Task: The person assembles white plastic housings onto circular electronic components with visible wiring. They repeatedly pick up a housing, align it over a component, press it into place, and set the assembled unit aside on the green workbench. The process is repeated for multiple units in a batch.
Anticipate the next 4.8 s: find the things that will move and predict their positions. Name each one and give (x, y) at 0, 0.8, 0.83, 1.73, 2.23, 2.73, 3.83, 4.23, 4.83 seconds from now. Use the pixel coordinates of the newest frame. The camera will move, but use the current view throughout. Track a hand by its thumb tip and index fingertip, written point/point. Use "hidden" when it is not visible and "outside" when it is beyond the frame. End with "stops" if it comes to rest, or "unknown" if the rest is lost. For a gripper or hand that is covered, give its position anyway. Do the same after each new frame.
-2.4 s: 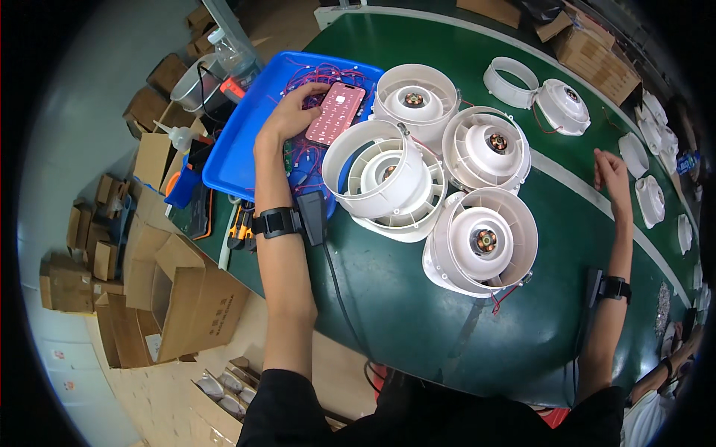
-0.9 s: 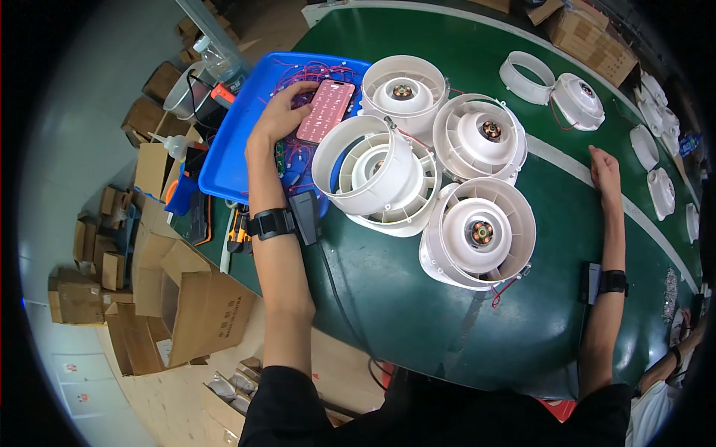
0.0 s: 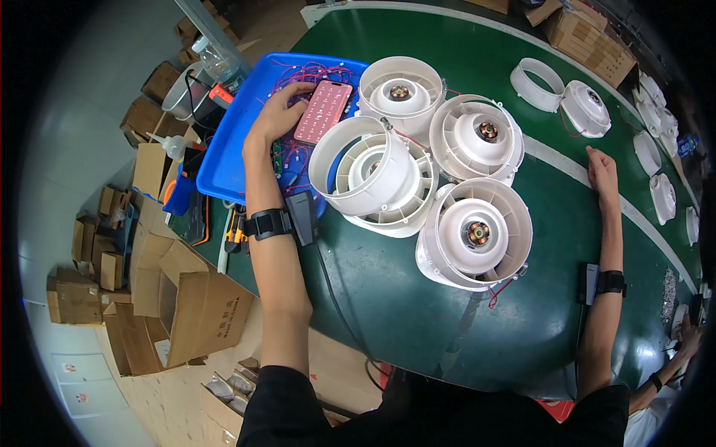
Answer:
left hand: (307, 106)/(315, 85) (307, 108)/(315, 86) (308, 108)/(315, 86) (305, 110)/(314, 86) (308, 118)/(319, 87) (306, 121)/(314, 86) (304, 108)/(320, 98) (306, 104)/(316, 86) (333, 111)/(323, 76)

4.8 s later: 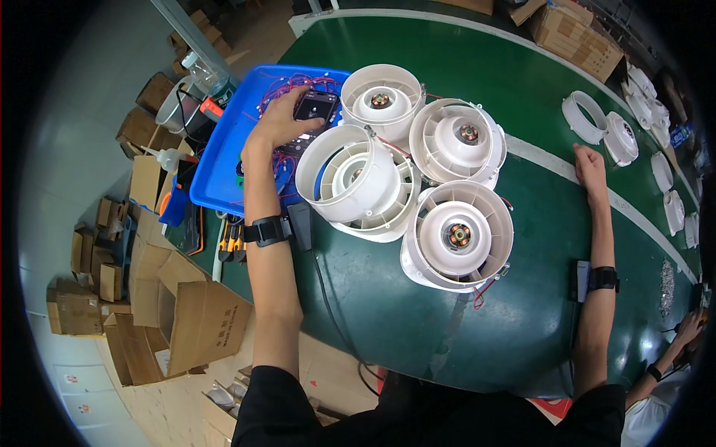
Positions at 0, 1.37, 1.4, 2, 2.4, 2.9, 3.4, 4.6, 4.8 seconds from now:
white plastic ring housing: (458, 140) (458, 140) (458, 140) (510, 164) (697, 207) hidden hidden (697, 220) (645, 169)
white round fan motor base: (462, 145) (462, 145) (462, 145) (511, 184) (588, 237) stops
left hand: (319, 121)/(308, 87) (431, 115)/(462, 86) (439, 119)/(473, 94) (505, 140)/(514, 134) (629, 148)/(644, 113) unknown
right hand: (575, 142)/(580, 164) (562, 140)/(562, 157) (561, 140)/(562, 157) (610, 108)/(605, 133) (686, 168)/(675, 145) (703, 217)/(686, 242) unknown

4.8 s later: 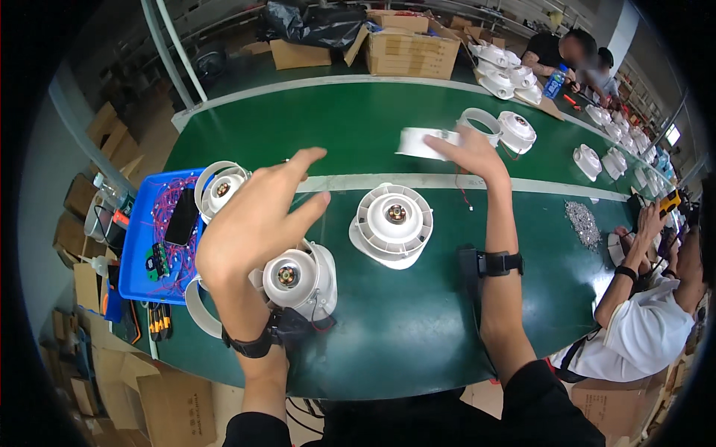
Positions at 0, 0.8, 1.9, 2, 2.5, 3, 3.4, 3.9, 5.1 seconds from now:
white plastic ring housing: (431, 143) (306, 149) stops
white round fan motor base: (392, 225) (393, 184) (367, 145) stops
white plastic ring housing: (291, 276) (291, 276) (327, 250) (326, 280) (366, 284) (341, 192) (352, 139) (404, 79) (483, 90)
white round fan motor base: (301, 283) (301, 283) (301, 283) (301, 283) (321, 271) (379, 243) stops
left hand: (321, 203)/(320, 155) (302, 185)/(309, 151) (255, 180)/(278, 140) (252, 178)/(278, 138) (283, 178)/(300, 146) (326, 168)/(323, 147) (356, 117)/(337, 85) (416, 245)/(327, 47) (199, 136)/(242, 94)
right hand: (432, 142)/(454, 141) (418, 162)/(421, 168) (358, 221)/(328, 218) (347, 242)/(314, 244) (385, 244)/(363, 246) (414, 150)/(402, 135) (400, 166)/(409, 121) (501, 139)/(490, 59) (449, 142)/(445, 41)

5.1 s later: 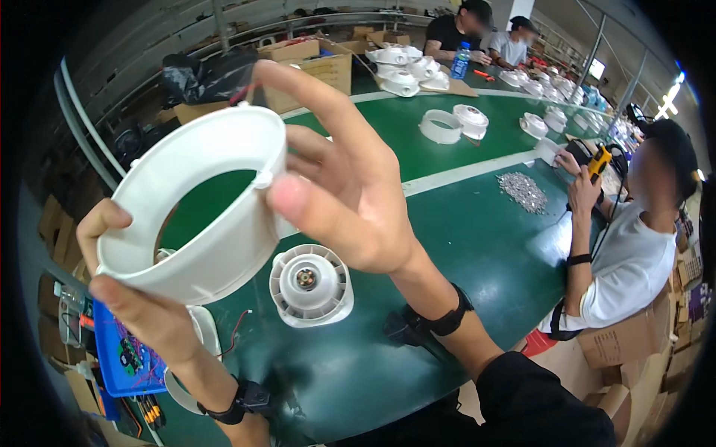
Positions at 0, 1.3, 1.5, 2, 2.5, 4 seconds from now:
white plastic ring housing: (192, 207) (330, 207) (323, 217) (315, 230) (323, 222) (272, 177)
left hand: (88, 285)/(121, 211) (311, 321)/(229, 176) (303, 337)/(213, 189) (204, 254)/(219, 217) (188, 252)/(218, 187) (160, 192)/(185, 207)
right hand: (267, 218)/(261, 89) (369, 210)/(340, 117) (341, 276)/(310, 139) (279, 321)/(254, 204) (275, 292)/(261, 205) (230, 251)/(227, 138)

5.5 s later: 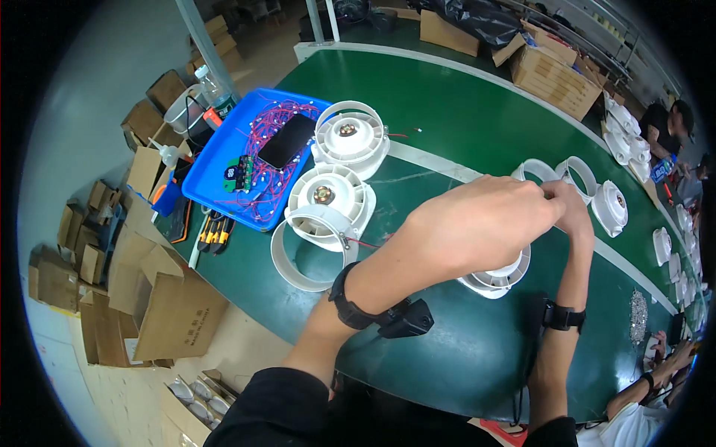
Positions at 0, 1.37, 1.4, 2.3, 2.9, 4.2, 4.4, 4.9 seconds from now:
white plastic ring housing: (536, 177) (466, 113) stops
white plastic ring housing: (314, 248) (314, 248) (314, 248) (314, 248) (300, 251) (285, 284) (282, 300) (494, 228)
left hand: (512, 229)/(538, 211) (526, 243)/(542, 222) (526, 244)/(542, 222) (535, 275)/(542, 249) (557, 304)/(560, 294) outside outside (478, 381)/(507, 338)
right hand: (540, 204)/(542, 200) (535, 183)/(534, 173) (531, 186)/(528, 174) (536, 168)/(534, 152) (365, 265)/(351, 236) (327, 313)/(327, 303) (332, 318)/(334, 304) (536, 269)/(559, 245)

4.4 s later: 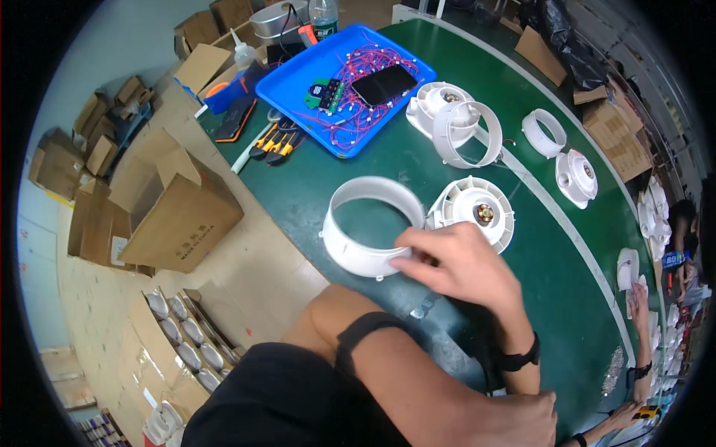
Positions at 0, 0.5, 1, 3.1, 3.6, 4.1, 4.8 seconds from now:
white plastic ring housing: (374, 227) (592, 223) (601, 212) (675, 231) (628, 220) (629, 221) (639, 215)
left hand: outside/(530, 441) (565, 339)/(587, 309) (549, 201)/(589, 169) (599, 252)/(635, 252) (580, 226)/(633, 225) (582, 229)/(634, 224) (594, 215)/(653, 234)
right hand: (404, 263)/(410, 250) (596, 272)/(609, 263) (598, 259)/(609, 245) (686, 306)/(677, 288) (696, 302)/(677, 311) (692, 304)/(674, 311) (681, 263)/(687, 243)

